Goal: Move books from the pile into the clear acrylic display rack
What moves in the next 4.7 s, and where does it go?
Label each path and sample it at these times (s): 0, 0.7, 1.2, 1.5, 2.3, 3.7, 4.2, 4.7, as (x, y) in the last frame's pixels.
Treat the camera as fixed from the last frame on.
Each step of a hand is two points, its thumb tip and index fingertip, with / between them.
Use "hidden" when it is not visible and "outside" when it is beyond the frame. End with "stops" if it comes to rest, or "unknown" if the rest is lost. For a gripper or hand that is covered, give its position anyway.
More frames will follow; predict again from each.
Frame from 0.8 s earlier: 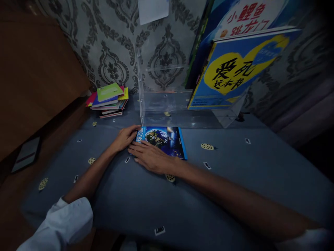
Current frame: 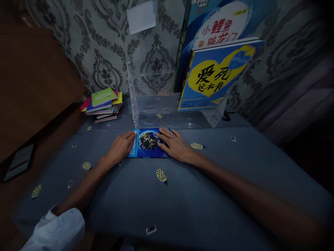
blue book with Earth on the cover: (151, 143) (167, 170) (169, 156) (168, 152) (170, 155) (169, 152) stops
left hand: (134, 141)/(138, 135) (144, 168)/(152, 157) (149, 144)/(160, 138) (149, 142)/(158, 136) (149, 141)/(158, 136) (189, 164)/(194, 155) (193, 180)/(204, 173) (162, 131)/(166, 130)
right hand: (158, 143)/(155, 134) (176, 189)/(176, 168) (177, 180)/(173, 166) (175, 178)/(172, 163) (165, 142)/(164, 132) (179, 132)/(175, 126) (179, 135)/(174, 128) (162, 146)/(159, 140)

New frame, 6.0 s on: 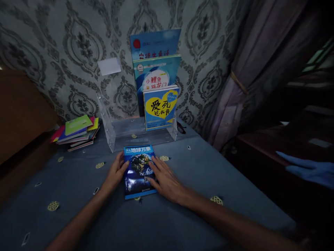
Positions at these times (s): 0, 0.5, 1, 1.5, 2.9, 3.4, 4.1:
blue book with Earth on the cover: (141, 171) (144, 167) (146, 153) (146, 149) (161, 124) stops
left hand: (129, 160)/(126, 151) (132, 166)/(129, 154) (133, 159)/(129, 145) (134, 157)/(131, 149) (147, 129)/(145, 131) stops
right hand: (147, 178)/(146, 162) (150, 176)/(154, 150) (162, 153)/(159, 146) (164, 152)/(162, 152) (176, 125)/(174, 118) (177, 121)/(174, 118) (174, 112)/(172, 110)

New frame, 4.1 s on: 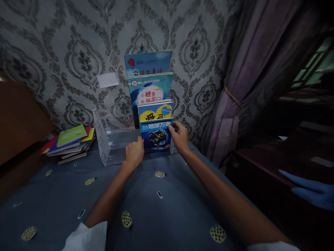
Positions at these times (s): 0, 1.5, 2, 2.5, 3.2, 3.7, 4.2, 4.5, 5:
blue book with Earth on the cover: (157, 135) (160, 142) stops
green book with a girl on the cover: (72, 135) (72, 135) (72, 135) (72, 134) (67, 137) (69, 171) (85, 200) (99, 203) (131, 194)
left hand: (142, 141)/(140, 141) (145, 147)/(141, 147) (113, 146)/(113, 145) (84, 137)/(80, 135) (71, 136)/(70, 139) (72, 189)/(74, 185) (80, 201)/(81, 186) (94, 207)/(94, 189) (126, 194)/(122, 178)

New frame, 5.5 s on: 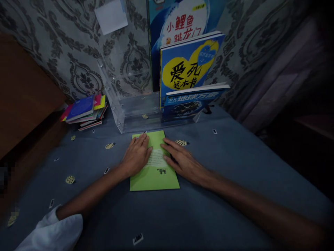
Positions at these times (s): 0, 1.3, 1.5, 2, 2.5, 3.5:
left hand: (151, 148)/(150, 138) (141, 149)/(144, 139) (156, 151)/(161, 141) (172, 195)/(186, 186) (144, 152)/(150, 140) (154, 214)/(167, 197)
right hand: (164, 157)/(158, 146) (163, 138)/(157, 131) (165, 136)/(158, 130) (163, 139)/(157, 132) (163, 141)/(157, 133) (162, 142)/(157, 134)

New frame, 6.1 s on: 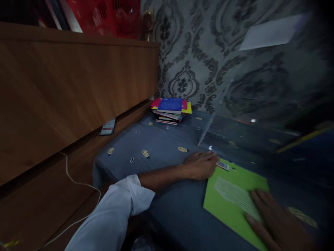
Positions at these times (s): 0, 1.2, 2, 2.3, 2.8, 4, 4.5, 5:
green book with a girl on the cover: (237, 199) outside (252, 202) stops
left hand: (214, 167)/(219, 161) (227, 212)/(236, 210) (221, 192)/(212, 195) (221, 173)/(221, 170) (222, 167)/(225, 163) (224, 170)/(228, 163) (260, 193)/(266, 182) (281, 219)/(293, 212)

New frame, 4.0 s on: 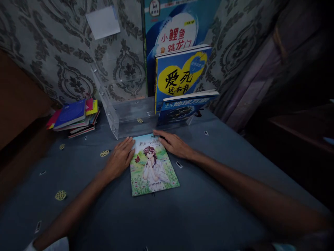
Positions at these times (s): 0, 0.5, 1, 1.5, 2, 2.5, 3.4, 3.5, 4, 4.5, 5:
left hand: (134, 150)/(136, 141) (154, 151)/(157, 139) (164, 162)/(169, 150) (169, 182)/(180, 167) (173, 205)/(189, 187) (135, 140)/(139, 131) (141, 149)/(142, 137) (142, 152)/(142, 137) (142, 153)/(142, 136) (147, 160)/(146, 143) (152, 165)/(151, 146)
right hand: (158, 139)/(151, 131) (160, 134)/(152, 128) (160, 135)/(152, 131) (159, 136)/(151, 133) (159, 138)/(151, 134) (153, 145)/(147, 138) (124, 231)/(114, 202) (127, 240)/(115, 207) (156, 230)/(143, 188) (164, 199)/(155, 169) (152, 153)/(147, 140)

